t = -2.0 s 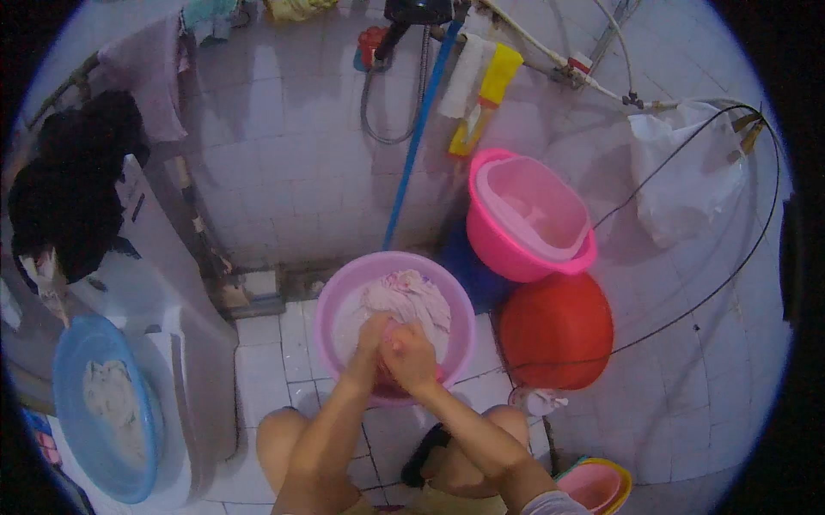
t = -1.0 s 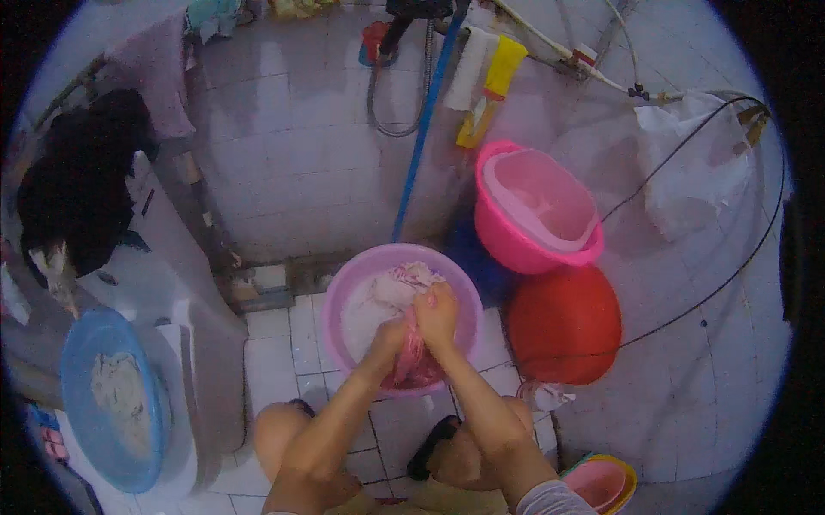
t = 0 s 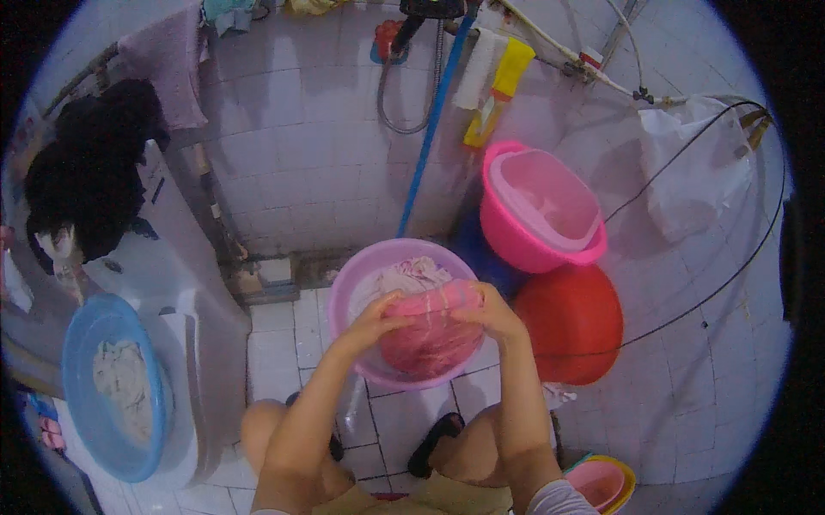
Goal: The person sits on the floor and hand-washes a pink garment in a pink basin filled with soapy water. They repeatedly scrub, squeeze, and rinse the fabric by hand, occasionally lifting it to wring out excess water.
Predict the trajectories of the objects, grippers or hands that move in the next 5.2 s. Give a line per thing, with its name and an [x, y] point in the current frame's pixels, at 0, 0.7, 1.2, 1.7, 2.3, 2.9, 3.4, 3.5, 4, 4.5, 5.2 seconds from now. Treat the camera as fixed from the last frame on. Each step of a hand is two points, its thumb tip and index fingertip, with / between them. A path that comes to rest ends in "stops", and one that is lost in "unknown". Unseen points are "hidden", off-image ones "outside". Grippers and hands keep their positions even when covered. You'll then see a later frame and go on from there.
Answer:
pink striped garment: [429, 332] [417, 319] [409, 328] [403, 353] [402, 339] [412, 345] [414, 349] [416, 349] [411, 353] [407, 360] [400, 354]
left hand: [408, 321]/[407, 298] [372, 269]/[369, 258] [364, 303]/[353, 299] [385, 323]/[373, 308] [382, 299]/[388, 304] [396, 299]/[405, 301] [403, 308]/[411, 310] [405, 304]/[412, 308] [405, 307]/[413, 307] [395, 308]/[402, 311] [373, 318]/[361, 308]
right hand: [452, 316]/[444, 295] [468, 308]/[458, 286] [438, 293]/[434, 283] [394, 322]/[394, 308] [403, 310]/[403, 305] [416, 300]/[421, 306] [415, 293]/[421, 300] [422, 298]/[425, 304] [412, 295]/[418, 299] [393, 316]/[400, 317] [388, 321]/[397, 316]

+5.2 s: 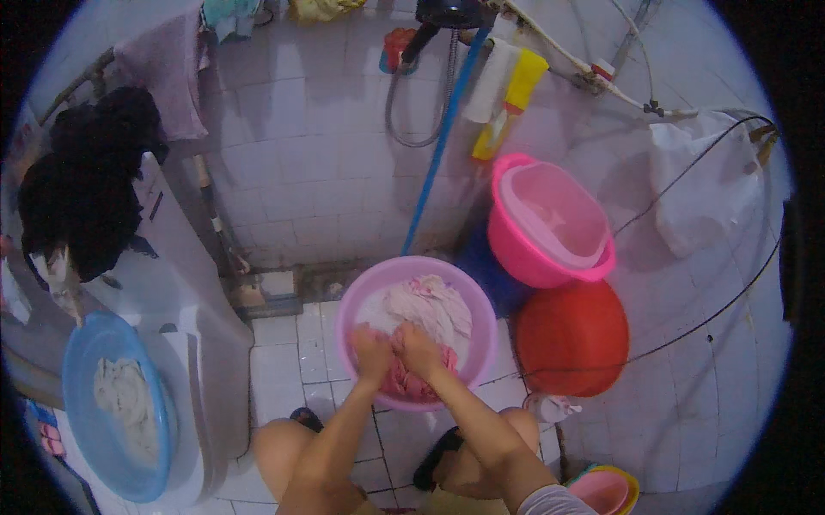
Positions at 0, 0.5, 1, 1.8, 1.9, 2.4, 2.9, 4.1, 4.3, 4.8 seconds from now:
pink striped garment: [407, 372] [410, 370] [420, 372] [421, 371] [410, 369] [417, 370] [427, 366] [426, 335] [426, 340] [427, 356]
left hand: [380, 335]/[367, 325] [392, 328]/[391, 331] [408, 327]/[418, 324] [413, 314]/[421, 325] [394, 312]/[407, 319] [409, 320]/[418, 328] [413, 328]/[423, 326] [382, 304]/[383, 306] [380, 325]/[371, 317] [410, 342]/[405, 325]
right hand: [395, 339]/[404, 333] [402, 327]/[403, 321] [421, 314]/[427, 319] [432, 327]/[432, 332] [408, 344]/[410, 348] [427, 326]/[429, 336] [442, 302]/[442, 309] [478, 305]/[476, 301] [469, 309]/[465, 307] [453, 314]/[453, 315]

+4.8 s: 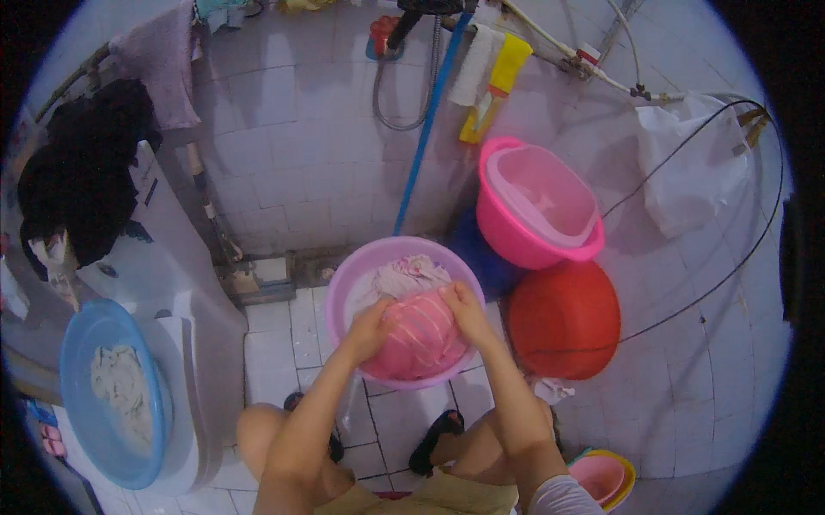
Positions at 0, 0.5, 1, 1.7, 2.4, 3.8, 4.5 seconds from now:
pink striped garment: [416, 335] [404, 348] [417, 347] [414, 351] [410, 342] [405, 322] [397, 333]
left hand: [399, 320]/[394, 304] [380, 323]/[377, 318] [380, 321]/[372, 318] [397, 308]/[407, 314] [400, 301]/[413, 304] [384, 291]/[382, 280] [370, 309]/[362, 294]
right hand: [441, 292]/[441, 294] [400, 322]/[401, 311] [391, 319]/[396, 315] [402, 295]/[404, 299] [415, 288]/[416, 293] [425, 327]/[425, 305] [404, 307]/[405, 293]

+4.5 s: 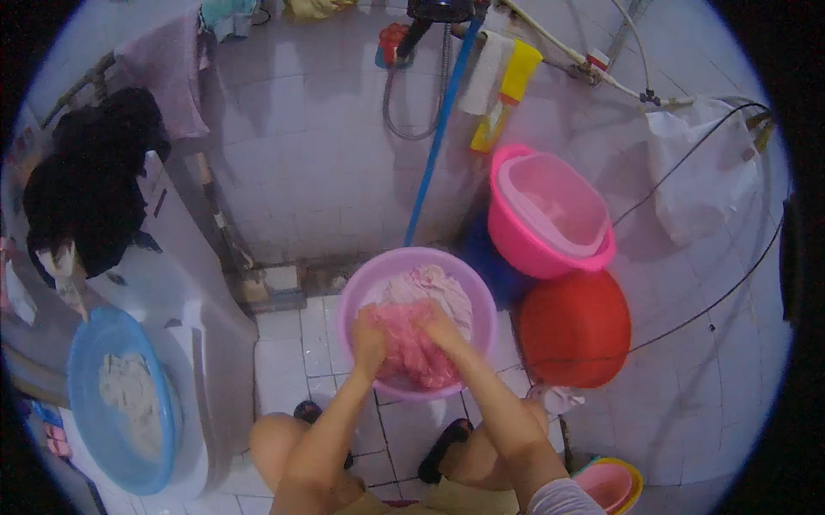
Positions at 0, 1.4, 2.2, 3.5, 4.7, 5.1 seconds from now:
pink striped garment: [407, 344] [413, 361] [419, 357] [414, 346] [423, 356] [420, 367]
left hand: [381, 321]/[373, 305] [395, 318]/[410, 315] [403, 320]/[417, 322] [397, 307]/[378, 293] [416, 315]/[419, 317] [413, 324]/[421, 324]
right hand: [415, 318]/[416, 304] [388, 335]/[393, 329] [419, 307]/[421, 311] [419, 315]/[423, 307] [421, 300]/[425, 307] [411, 318]/[414, 319]

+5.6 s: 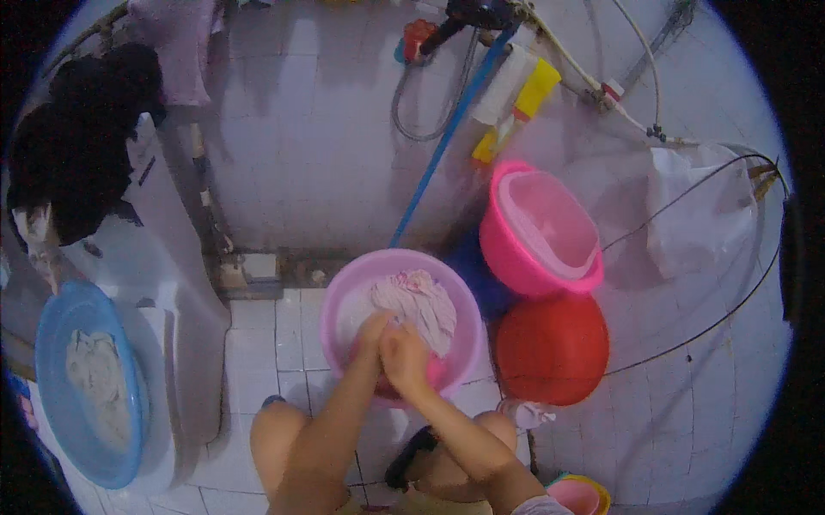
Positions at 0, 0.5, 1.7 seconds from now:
left hand: [391, 319]/[394, 314] [384, 307]/[386, 308] [368, 314]/[367, 314]
right hand: [388, 333]/[391, 342] [395, 335]/[397, 339] [384, 322]/[394, 317]

